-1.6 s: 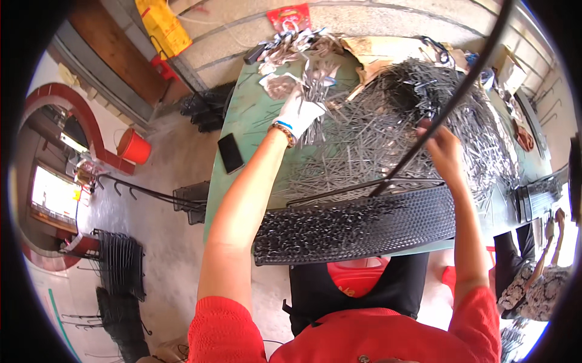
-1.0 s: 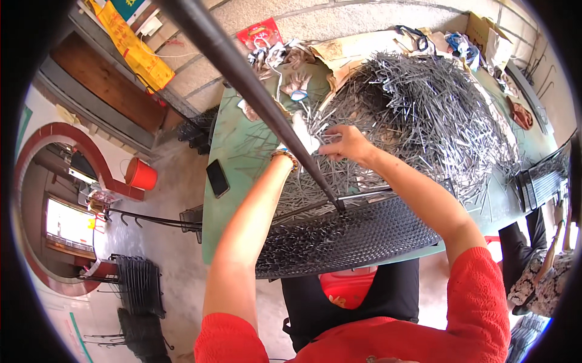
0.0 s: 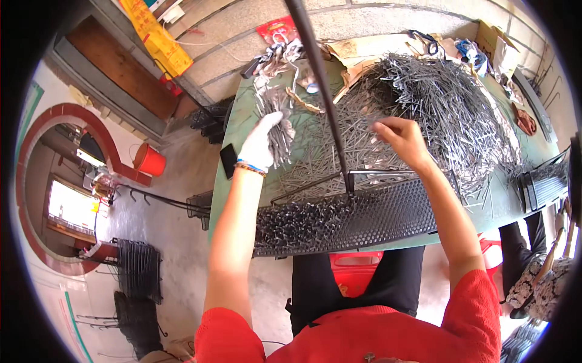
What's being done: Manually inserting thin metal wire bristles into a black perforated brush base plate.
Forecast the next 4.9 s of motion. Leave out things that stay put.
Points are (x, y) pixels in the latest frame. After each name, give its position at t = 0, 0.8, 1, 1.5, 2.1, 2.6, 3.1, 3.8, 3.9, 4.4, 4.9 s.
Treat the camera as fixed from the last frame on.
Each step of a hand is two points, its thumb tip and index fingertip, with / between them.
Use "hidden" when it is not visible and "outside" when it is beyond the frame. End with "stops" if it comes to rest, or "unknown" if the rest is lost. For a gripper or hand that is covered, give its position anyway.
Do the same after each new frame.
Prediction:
black perforated base plate with rod handle: (347, 221) (358, 206) (358, 207) (359, 204) (354, 190) (358, 187) (350, 196) stops
bundle of metal wire bristles: (278, 127) (269, 272) (272, 265) (268, 244) (237, 239) (229, 222) (302, 265) (360, 271) (359, 267) (360, 258) (360, 260)
single thin metal bristle: hidden hidden hidden hidden hidden hidden hidden (377, 248) (390, 236) (358, 178) (354, 178)
left hand: (278, 115)/(286, 114) (275, 266)/(268, 260) (276, 258)/(260, 254) (274, 237)/(251, 234) (251, 233)/(225, 233) (235, 220)/(219, 218) (302, 258)/(304, 241) (365, 268)/(373, 265) (365, 265)/(372, 261) (371, 254)/(371, 250) (372, 261)/(372, 252)
right hand: (382, 127)/(380, 125) (455, 198)/(464, 191) (457, 200)/(466, 193) (457, 198)/(466, 195) (453, 196)/(463, 191) (454, 197)/(464, 189) (397, 236)/(399, 220) (392, 236)/(391, 234) (409, 220)/(407, 218) (368, 176)/(369, 170) (362, 178)/(362, 171)

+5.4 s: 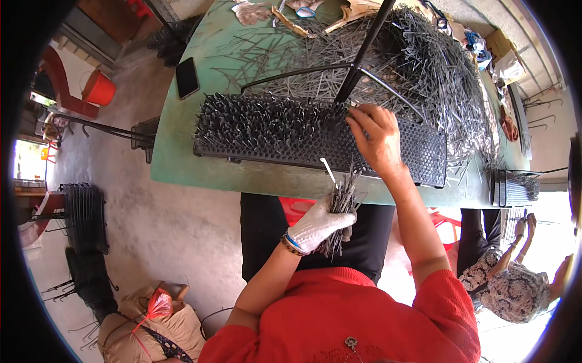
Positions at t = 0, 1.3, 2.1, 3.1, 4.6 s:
left hand: (354, 217)/(353, 209) (358, 213)/(358, 208) (358, 215)/(355, 201) (355, 213)/(355, 195) (353, 200)/(357, 195)
right hand: (353, 120)/(354, 109) (365, 114)/(367, 105) (336, 175)/(336, 168) (371, 121)/(375, 113) (372, 112)/(376, 103)

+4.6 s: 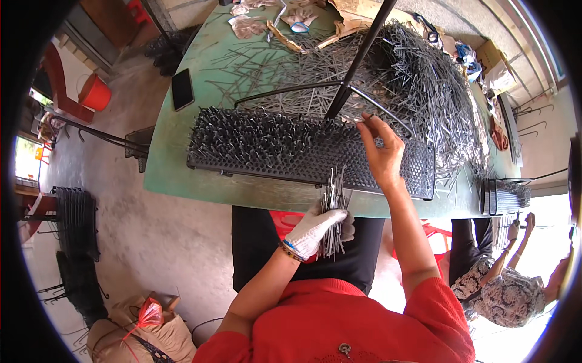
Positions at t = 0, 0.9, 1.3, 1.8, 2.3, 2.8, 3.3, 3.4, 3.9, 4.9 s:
single thin metal bristle: hidden hidden hidden hidden hidden hidden (350, 184) (353, 186) (368, 130) hidden
left hand: (341, 214)/(345, 209) (340, 216)/(343, 213) (341, 218)/(340, 205) (342, 217)/(340, 205) (342, 218)/(340, 206) (341, 218)/(340, 205) (346, 223)/(348, 208) (350, 227)/(352, 211) (348, 210)/(354, 214) (349, 212)/(351, 211)
right hand: (360, 128)/(364, 119) (353, 131)/(358, 123) (355, 129)/(362, 110) (353, 132)/(358, 114) (351, 131)/(351, 121) (350, 133)/(352, 127) (356, 166)/(351, 164) (358, 167)/(354, 166) (382, 130)/(383, 122) (359, 137)/(363, 130)

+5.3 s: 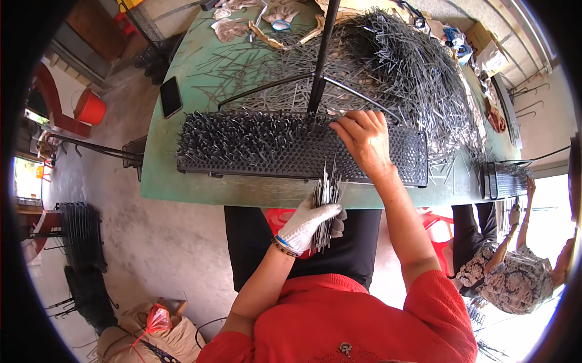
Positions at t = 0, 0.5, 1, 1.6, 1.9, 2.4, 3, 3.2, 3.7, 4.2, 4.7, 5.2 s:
single thin metal bristle: hidden hidden hidden (324, 167) (325, 126) (309, 124) hidden hidden hidden hidden hidden hidden
single thin metal bristle: hidden hidden hidden hidden hidden hidden hidden hidden hidden hidden (325, 178) (333, 127)
left hand: (337, 208)/(337, 205) (336, 207)/(337, 204) (333, 207)/(336, 202) (333, 210)/(332, 200) (327, 210)/(329, 203) (327, 211)/(328, 200) (326, 210)/(328, 197) (326, 209)/(329, 202) (325, 208)/(330, 200) (328, 208)/(334, 203) (332, 214)/(337, 205) (329, 208)/(334, 204)
right hand: (337, 127)/(342, 122) (335, 127)/(341, 121) (335, 127)/(339, 119) (324, 153)/(326, 153) (333, 113)/(334, 114) (318, 120)/(321, 114) (315, 126)/(319, 120) (314, 127)/(319, 122) (308, 134)/(313, 121) (310, 132)/(311, 114) (326, 159)/(326, 163) (343, 118)/(344, 115)

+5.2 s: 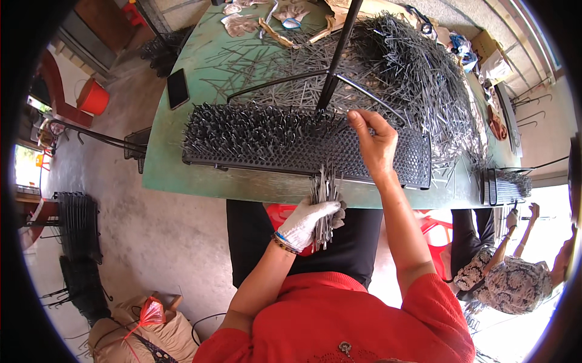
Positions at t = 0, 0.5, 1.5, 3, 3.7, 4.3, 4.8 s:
single thin metal bristle: hidden hidden hidden (318, 176) (323, 120) hidden hidden
right hand: (352, 116)/(352, 114) (337, 127)/(339, 120) (324, 117)/(326, 106) (318, 160)/(322, 165) (331, 115)/(336, 113) (315, 131)/(319, 122) (321, 132)/(321, 121)

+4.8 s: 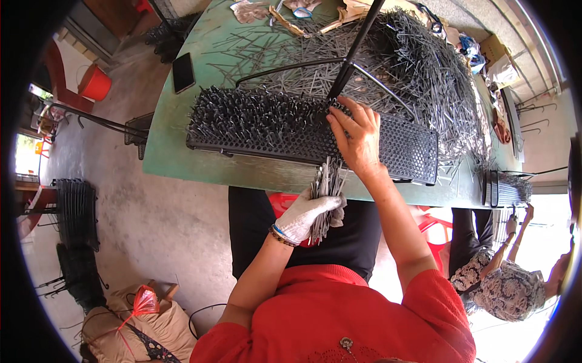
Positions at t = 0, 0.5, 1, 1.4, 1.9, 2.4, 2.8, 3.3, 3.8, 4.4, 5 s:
bundle of metal wire bristles: (325, 201) (320, 197) (323, 201) (322, 201) (325, 198) (328, 202) (328, 201) (325, 200) (325, 199) (322, 197) (313, 195)
single thin metal bristle: hidden hidden hidden hidden (327, 165) (356, 126) (351, 114) hidden hidden hidden hidden
left hand: (335, 199)/(340, 193) (333, 197)/(338, 192) (334, 196)/(340, 189) (334, 196)/(339, 192) (337, 200)/(340, 195) (342, 200)/(345, 196) (341, 201)/(345, 195) (339, 198)/(342, 188) (336, 196)/(340, 190) (333, 194)/(340, 191) (323, 191)/(329, 184)
right hand: (332, 121)/(332, 110) (335, 135)/(338, 132) (360, 105)/(357, 103) (342, 117)/(345, 109) (332, 147)/(334, 142) (370, 115)/(367, 116) (360, 108)/(365, 104) (355, 110)/(359, 108) (341, 117)/(344, 112) (338, 145)/(344, 143) (339, 139)/(341, 145)

